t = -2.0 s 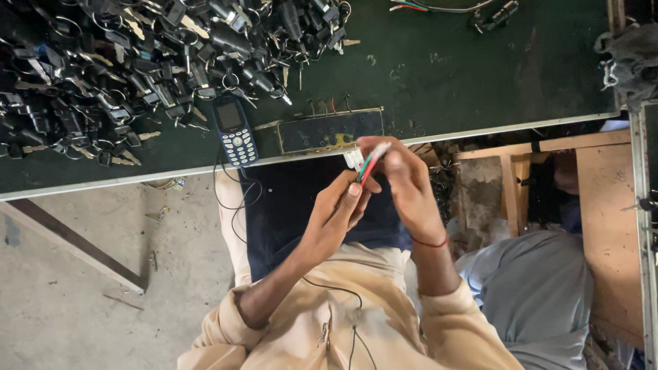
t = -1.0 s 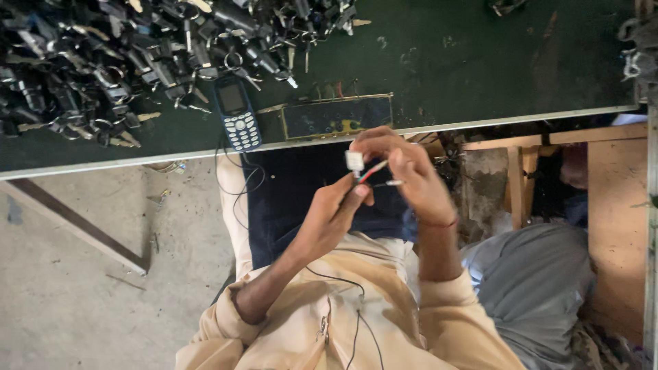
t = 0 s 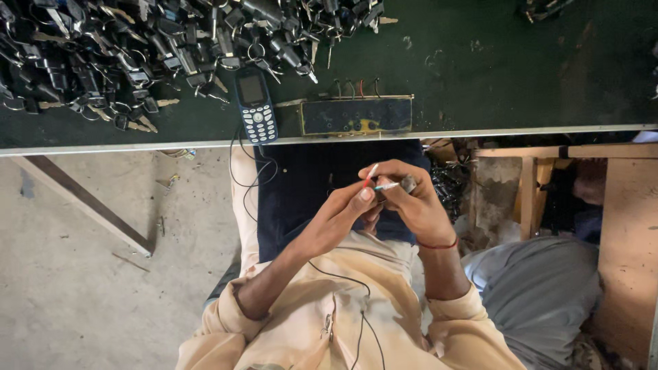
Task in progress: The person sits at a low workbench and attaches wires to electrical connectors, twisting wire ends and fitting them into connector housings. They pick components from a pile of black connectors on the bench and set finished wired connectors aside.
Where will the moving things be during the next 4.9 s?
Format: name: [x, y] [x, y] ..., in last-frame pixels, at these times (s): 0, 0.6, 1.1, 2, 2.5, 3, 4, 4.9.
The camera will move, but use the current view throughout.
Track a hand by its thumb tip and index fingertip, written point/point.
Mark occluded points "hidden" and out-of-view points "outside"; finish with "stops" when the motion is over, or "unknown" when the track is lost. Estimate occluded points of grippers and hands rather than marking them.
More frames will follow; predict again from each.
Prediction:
black ignition switch with coloured wires and white connector: [376, 189] [361, 190] [375, 194] [366, 184] [356, 185] [361, 184] [359, 182] [359, 193]
left hand: [367, 190]/[383, 204] [363, 170]/[369, 168] [374, 172]/[375, 192] [367, 155]/[361, 175] [355, 158]/[358, 164] [362, 153]/[362, 161] [356, 147]/[356, 150] [352, 159]/[346, 161]
right hand: [382, 182]/[366, 174] [399, 180]/[387, 167] [397, 171]/[377, 154] [392, 165]/[391, 146] [383, 162]/[375, 152] [382, 156]/[369, 163] [369, 148]/[363, 156] [368, 146]/[366, 151]

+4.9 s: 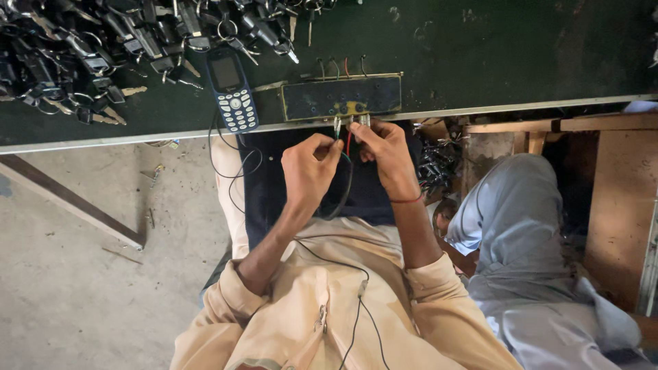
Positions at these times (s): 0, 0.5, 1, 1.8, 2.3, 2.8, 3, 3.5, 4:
black ignition switch with coloured wires and white connector: [349, 177] [349, 176] [346, 177] [344, 175] [343, 177] [342, 175] [343, 172] [337, 169] [339, 165]
left hand: [340, 141]/[334, 144] [339, 139]/[334, 149] [339, 137]/[331, 149] [331, 140]/[327, 142] [327, 140]/[324, 144] [328, 137]/[325, 142] [331, 135]/[328, 138] [337, 124]/[338, 135] [381, 198]/[386, 178]
right hand: [356, 127]/[354, 132] [356, 125]/[356, 134] [357, 125]/[354, 133] [341, 130]/[337, 134] [342, 129]/[339, 134] [343, 128]/[338, 132] [356, 153]/[343, 155] [360, 193]/[357, 179] [404, 188]/[406, 190]

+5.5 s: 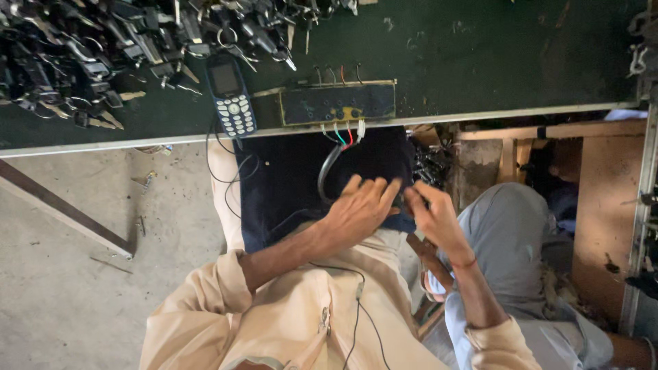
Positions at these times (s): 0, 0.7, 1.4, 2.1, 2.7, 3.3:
black ignition switch with coloured wires and white connector: [324, 183] [355, 193] [361, 180] [347, 184] [344, 186] [346, 189]
black-headed key on a ring: hidden [433, 197] [437, 192] [435, 199] [436, 198] [500, 166]
left hand: [392, 211]/[390, 182] [378, 205]/[371, 203] [383, 198]/[380, 192] [402, 205]/[396, 192] [401, 206]/[393, 195] [404, 209]/[400, 186]
right hand: [410, 190]/[413, 200] [417, 190]/[420, 207] [421, 183]/[421, 201] [424, 199]/[427, 192] [422, 198]/[426, 190] [513, 173]/[512, 152]

